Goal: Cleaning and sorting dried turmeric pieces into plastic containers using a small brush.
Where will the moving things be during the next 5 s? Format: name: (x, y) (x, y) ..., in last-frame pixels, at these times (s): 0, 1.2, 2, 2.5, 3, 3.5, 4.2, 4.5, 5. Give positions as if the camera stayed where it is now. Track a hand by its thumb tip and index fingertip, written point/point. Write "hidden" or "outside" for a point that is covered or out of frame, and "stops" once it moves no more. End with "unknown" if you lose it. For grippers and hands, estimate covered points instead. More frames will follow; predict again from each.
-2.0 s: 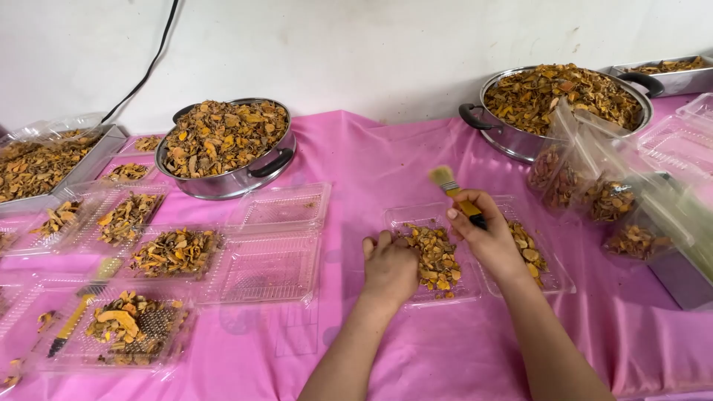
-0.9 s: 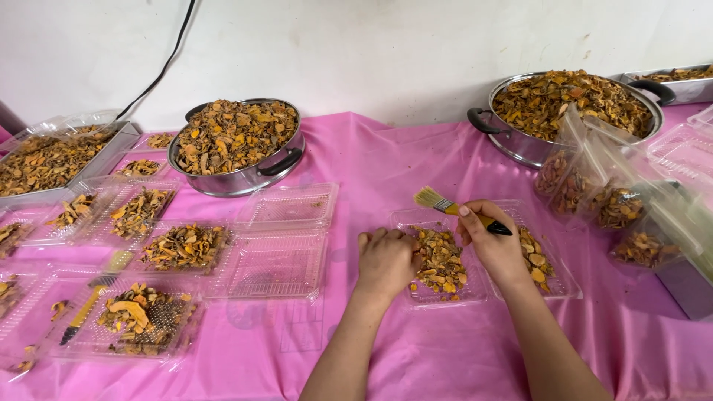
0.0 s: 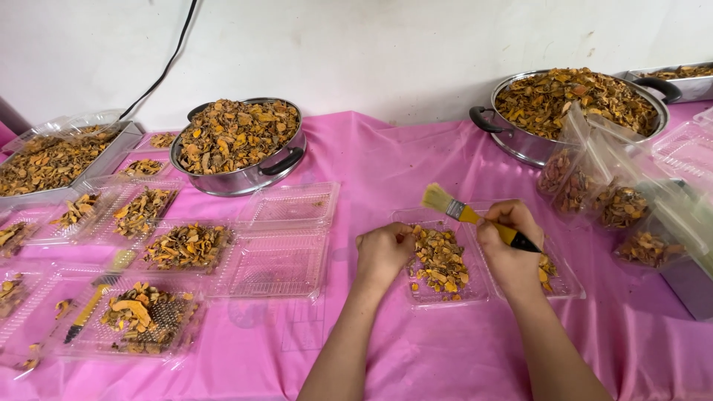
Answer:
small brush with yellow and black handle: (481, 221) (462, 244) (485, 257) (516, 246) (513, 248) (520, 244) stops
clear plastic clamshell container: (284, 241) (284, 241) (284, 241) (284, 241) (294, 229) (372, 170) (311, 161) (319, 156) (354, 158)
clear plastic clamshell container: hidden hidden hidden hidden hidden (382, 169) (399, 157) stops
brownish dried turmeric piece: hidden (406, 220) (438, 221) (500, 206) stops
left hand: (412, 239)/(413, 234) (410, 229)/(409, 222) (439, 233)/(435, 227) (380, 266)/(357, 241) (349, 267)/(330, 253) (421, 181)/(412, 177) (339, 198)/(341, 198) (356, 191)/(361, 188) (391, 166)/(396, 158)
right hand: (482, 220)/(487, 215) (454, 229)/(465, 247) (446, 233)/(447, 220) (509, 203)/(512, 203) (504, 204)/(505, 200) (507, 199)/(506, 198) (512, 198)/(510, 198) (506, 200)/(507, 198) (502, 199)/(505, 198)

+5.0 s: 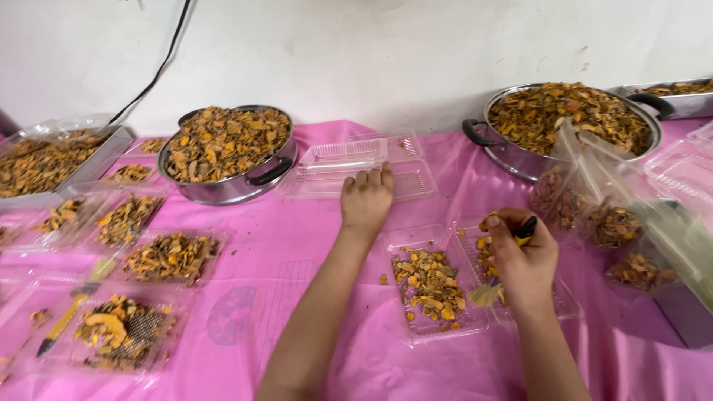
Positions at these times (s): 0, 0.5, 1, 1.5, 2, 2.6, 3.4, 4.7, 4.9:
small brush with yellow and black handle: (504, 263) (511, 269) (514, 270) (509, 276) (480, 246) (492, 243) (488, 242) (483, 260) (460, 280)
clear plastic clamshell container: (343, 169) (272, 277) (291, 284) stops
brownish dried turmeric piece: (486, 223) (489, 229) (493, 234) (484, 240) (413, 242) (320, 288) (290, 346) stops
left hand: (381, 179)/(386, 171) (361, 345)/(331, 319) (372, 322)/(350, 291) (479, 241)/(483, 228) (424, 241)/(423, 236) (325, 282)/(327, 275) (409, 264)/(409, 264) (417, 249)/(427, 236) (411, 241)/(418, 223)
right hand: (491, 219)/(493, 218) (501, 222)/(503, 226) (507, 218)/(512, 221) (502, 226)/(493, 232) (498, 235)/(479, 241) (508, 213)/(493, 235) (510, 212)/(493, 235) (499, 230)/(485, 258) (451, 248)/(458, 276)

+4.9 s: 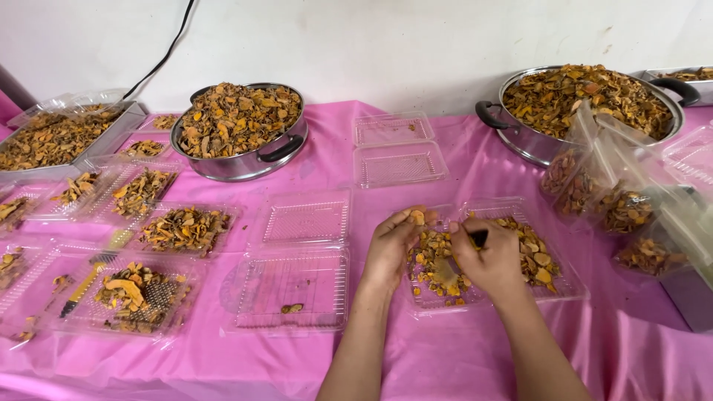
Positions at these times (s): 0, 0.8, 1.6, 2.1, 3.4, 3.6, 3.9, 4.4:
small brush with yellow and black handle: (461, 256) (472, 236) (479, 230) (478, 240) (479, 234) (483, 232) (487, 233) (489, 232)
clear plastic clamshell container: (299, 256) (299, 256) (299, 256) (299, 256) (301, 253) (314, 242) stops
orange dried turmeric slice: (418, 216) (291, 299) stops
small dried turmeric piece: hidden hidden (412, 220) (426, 221) (312, 290) (293, 302) stops
left hand: (415, 219)/(422, 202) (364, 267)/(366, 253) (413, 220)/(418, 209) (419, 229)/(425, 218) (367, 286)/(350, 268) (372, 279)/(357, 251) (411, 254)/(405, 245) (424, 244)/(424, 237)
right hand: (453, 225)/(460, 253) (475, 211)/(473, 231) (491, 214)/(475, 233) (491, 210)/(477, 236) (489, 206)/(475, 221) (496, 202)/(479, 226) stops

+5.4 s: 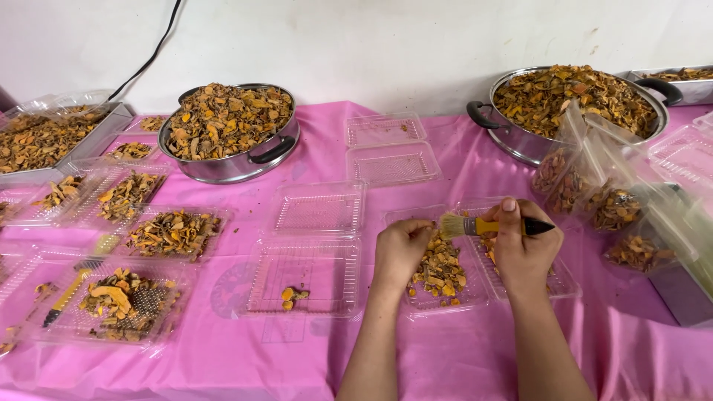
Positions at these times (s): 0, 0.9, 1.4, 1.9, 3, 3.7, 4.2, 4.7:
small brush with yellow and black handle: (495, 226) (469, 236) (464, 232) (495, 225) (482, 225) stops
oblong dried turmeric piece: (433, 227) (426, 227) (418, 219) (425, 211) hidden (306, 265) stops
left hand: (432, 232)/(436, 225) (428, 229)/(428, 222) (417, 222)/(421, 212) (417, 217)/(425, 208) (323, 235)/(323, 232) (410, 254)/(416, 255) (421, 247)/(419, 244) (420, 252)/(423, 247)
right hand: (511, 195)/(495, 223) (479, 208)/(475, 231) (466, 225)/(467, 232) (525, 198)/(506, 221) (498, 197)/(481, 221) (498, 195)/(484, 219) stops

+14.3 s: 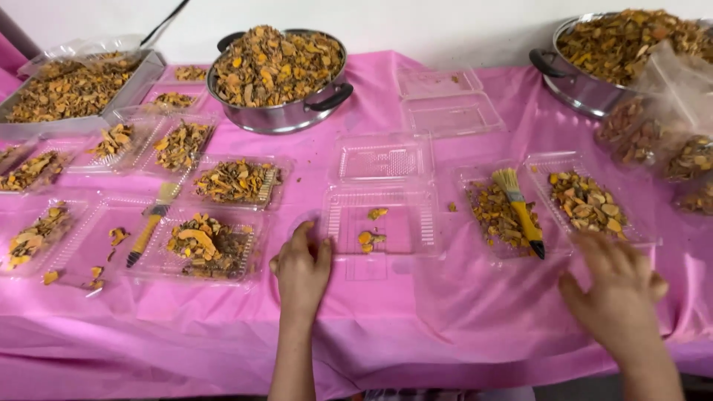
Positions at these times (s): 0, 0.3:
clear plastic clamshell container: (382, 192) (354, 189)
left hand: (328, 243)/(312, 224) (307, 247)/(301, 230)

